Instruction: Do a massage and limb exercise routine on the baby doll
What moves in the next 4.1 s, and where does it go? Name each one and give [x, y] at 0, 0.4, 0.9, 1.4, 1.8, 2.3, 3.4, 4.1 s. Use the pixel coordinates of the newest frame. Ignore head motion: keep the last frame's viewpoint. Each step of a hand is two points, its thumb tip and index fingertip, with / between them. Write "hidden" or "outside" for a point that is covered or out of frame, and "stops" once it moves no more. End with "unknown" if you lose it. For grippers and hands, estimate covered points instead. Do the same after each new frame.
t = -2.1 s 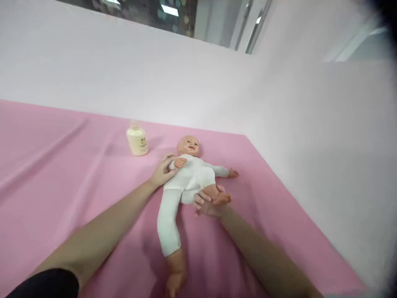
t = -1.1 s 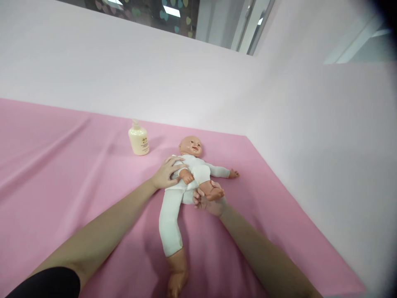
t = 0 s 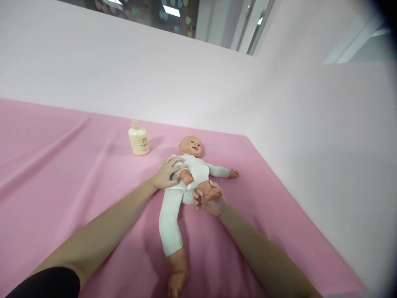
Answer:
left hand: [179, 178]/[188, 167] [178, 179]/[188, 169] [165, 154]/[166, 152] [174, 163]/[176, 156] [177, 171]/[188, 167] [166, 156]/[164, 153] [174, 165]/[181, 158] [169, 158]/[163, 153]
right hand: [209, 180]/[203, 194] [209, 179]/[203, 194] [214, 213]/[196, 225] unknown

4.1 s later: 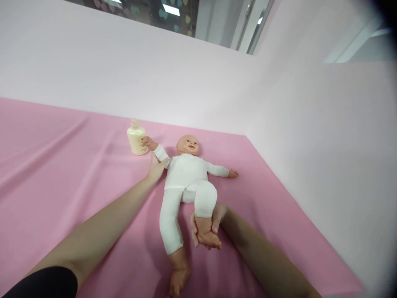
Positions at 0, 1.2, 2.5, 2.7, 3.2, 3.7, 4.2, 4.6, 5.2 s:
left hand: [168, 158]/[162, 152] [174, 167]/[185, 165] [174, 162]/[175, 155] [174, 167]/[182, 161] [174, 167]/[184, 163] [176, 168]/[184, 162] [177, 166]/[182, 159] [170, 158]/[170, 154] [174, 163]/[176, 157]
right hand: [216, 232]/[197, 231] [204, 184]/[196, 196] [217, 203]/[204, 216] [210, 185]/[203, 196] [207, 181]/[200, 192] [206, 181]/[199, 193] [207, 182]/[199, 193] [211, 213]/[193, 217] [213, 190]/[196, 194]

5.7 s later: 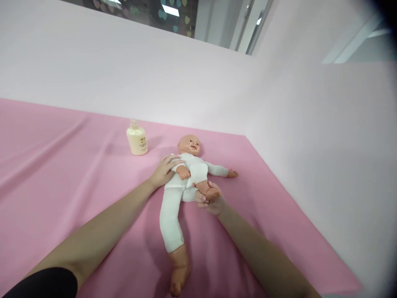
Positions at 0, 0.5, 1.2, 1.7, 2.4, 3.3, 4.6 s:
left hand: [174, 168]/[183, 162] [173, 161]/[174, 155] [174, 164]/[177, 156] [176, 168]/[183, 161] [164, 156]/[163, 155] [176, 168]/[182, 160] [176, 171]/[185, 165]
right hand: [206, 181]/[194, 187] [208, 196]/[190, 201] [210, 197]/[193, 199] [207, 184]/[194, 188] [207, 225]/[190, 224] [207, 184]/[195, 187] [205, 184]/[193, 187]

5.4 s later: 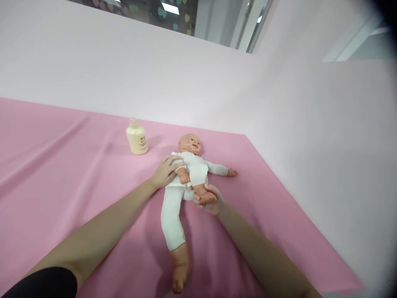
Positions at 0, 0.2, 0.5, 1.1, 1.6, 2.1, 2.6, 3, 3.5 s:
left hand: [177, 170]/[185, 165] [171, 160]/[173, 153] [155, 152]/[156, 150] [176, 169]/[182, 160] [175, 172]/[185, 164] [175, 173]/[185, 165] [163, 154]/[163, 152] [162, 153]/[160, 152] [176, 167]/[184, 162]
right hand: [202, 183]/[190, 189] [205, 191]/[191, 198] [208, 223]/[194, 230] [210, 187]/[199, 200] [205, 180]/[197, 193] [204, 180]/[195, 193] [210, 213]/[197, 220] [216, 223]/[195, 233] [208, 179]/[201, 193]

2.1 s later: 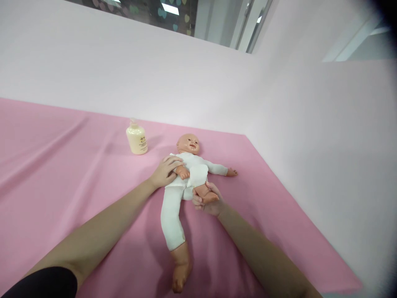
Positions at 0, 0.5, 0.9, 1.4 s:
left hand: [175, 173]/[185, 165] [163, 154]/[162, 152] [161, 153]/[159, 152] [176, 167]/[184, 162]
right hand: [204, 180]/[195, 193] [210, 213]/[196, 220] [215, 223]/[195, 232] [208, 178]/[201, 193]

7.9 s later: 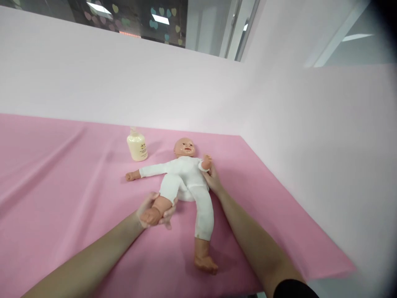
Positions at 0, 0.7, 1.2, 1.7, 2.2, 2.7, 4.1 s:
left hand: [160, 194]/[171, 205] [168, 202]/[177, 215] [151, 245]/[174, 245] [167, 186]/[177, 196] [163, 225]/[183, 230] [140, 261]/[173, 261] [140, 276]/[183, 272]
right hand: [202, 170]/[203, 161] [204, 169]/[205, 161] [224, 162]/[226, 159] [196, 177]/[191, 172] [205, 168]/[210, 156] [222, 163]/[222, 160] [217, 162]/[220, 159]

